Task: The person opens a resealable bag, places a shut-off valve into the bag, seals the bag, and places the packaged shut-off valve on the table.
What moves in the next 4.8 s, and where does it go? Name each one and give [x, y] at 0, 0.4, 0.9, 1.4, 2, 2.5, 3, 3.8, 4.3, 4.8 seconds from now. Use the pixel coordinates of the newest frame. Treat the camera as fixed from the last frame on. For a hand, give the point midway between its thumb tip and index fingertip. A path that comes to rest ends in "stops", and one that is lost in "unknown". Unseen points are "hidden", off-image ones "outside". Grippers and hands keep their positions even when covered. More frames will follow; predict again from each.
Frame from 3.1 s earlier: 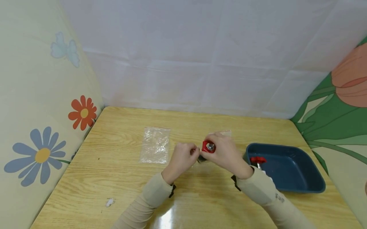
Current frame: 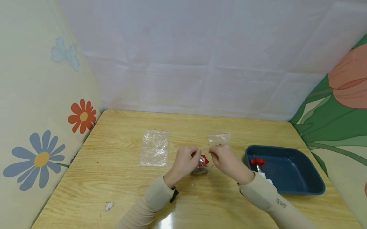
left hand: [201, 158] [201, 158] [199, 156] [197, 155] [201, 157] [204, 159] [202, 161] [199, 158] [195, 150] [194, 149]
right hand: [213, 156] [224, 156] [223, 162] [224, 161] [225, 160] [217, 156] [212, 160] [215, 155] [216, 154] [221, 153]

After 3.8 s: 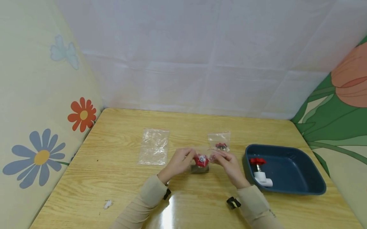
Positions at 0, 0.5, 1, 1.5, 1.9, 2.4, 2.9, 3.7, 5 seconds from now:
left hand: [198, 157] [194, 149] [193, 148] [192, 147] [193, 148] [194, 148] [194, 149] [197, 150] [201, 152]

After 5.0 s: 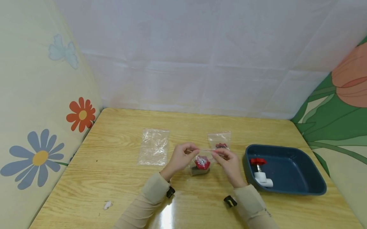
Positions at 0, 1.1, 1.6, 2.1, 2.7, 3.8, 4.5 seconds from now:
right hand: [215, 153] [212, 154] [212, 154] [210, 156] [209, 155] [210, 157] [207, 158]

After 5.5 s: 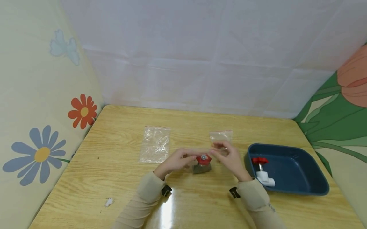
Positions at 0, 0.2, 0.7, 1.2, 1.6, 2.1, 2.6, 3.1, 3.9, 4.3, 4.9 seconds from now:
dark shut-off valve with red handwheel: [202, 163] [202, 163] [201, 160] [199, 154] [197, 150] stops
clear resealable bag: [202, 160] [202, 159] [200, 155] [198, 147] [197, 143] [194, 144] stops
left hand: [202, 157] [200, 157] [197, 151] [193, 141] [190, 138] [187, 142] [185, 144] [183, 138] [176, 140] [175, 148] [166, 149]
right hand: [213, 149] [211, 152] [208, 151] [203, 141] [201, 138] [200, 139] [202, 139] [207, 132] [210, 142] [209, 150] [196, 155]

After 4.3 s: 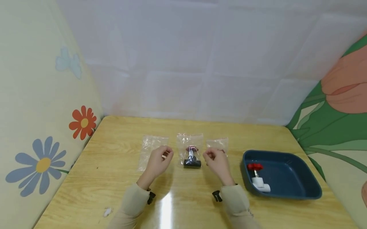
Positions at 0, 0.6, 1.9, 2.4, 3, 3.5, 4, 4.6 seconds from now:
clear resealable bag: [152, 151] [152, 151] [152, 151] [152, 151] [152, 156] [155, 158] [163, 159] [180, 163]
left hand: [174, 154] [165, 155] [139, 145] [140, 144] [140, 147] [141, 148] [148, 150] [165, 159]
right hand: [206, 156] [193, 161] [163, 147] [165, 145] [165, 147] [168, 148] [178, 151] [196, 158]

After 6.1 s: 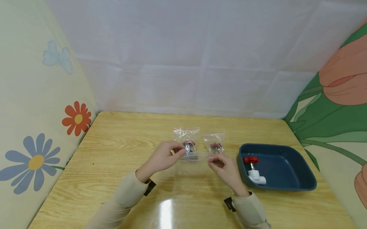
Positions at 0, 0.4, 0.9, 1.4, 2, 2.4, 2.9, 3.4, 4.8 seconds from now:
right hand: [210, 164] [211, 162] [208, 155] [197, 161] [196, 169] [194, 171] [195, 169] [194, 171] [239, 149]

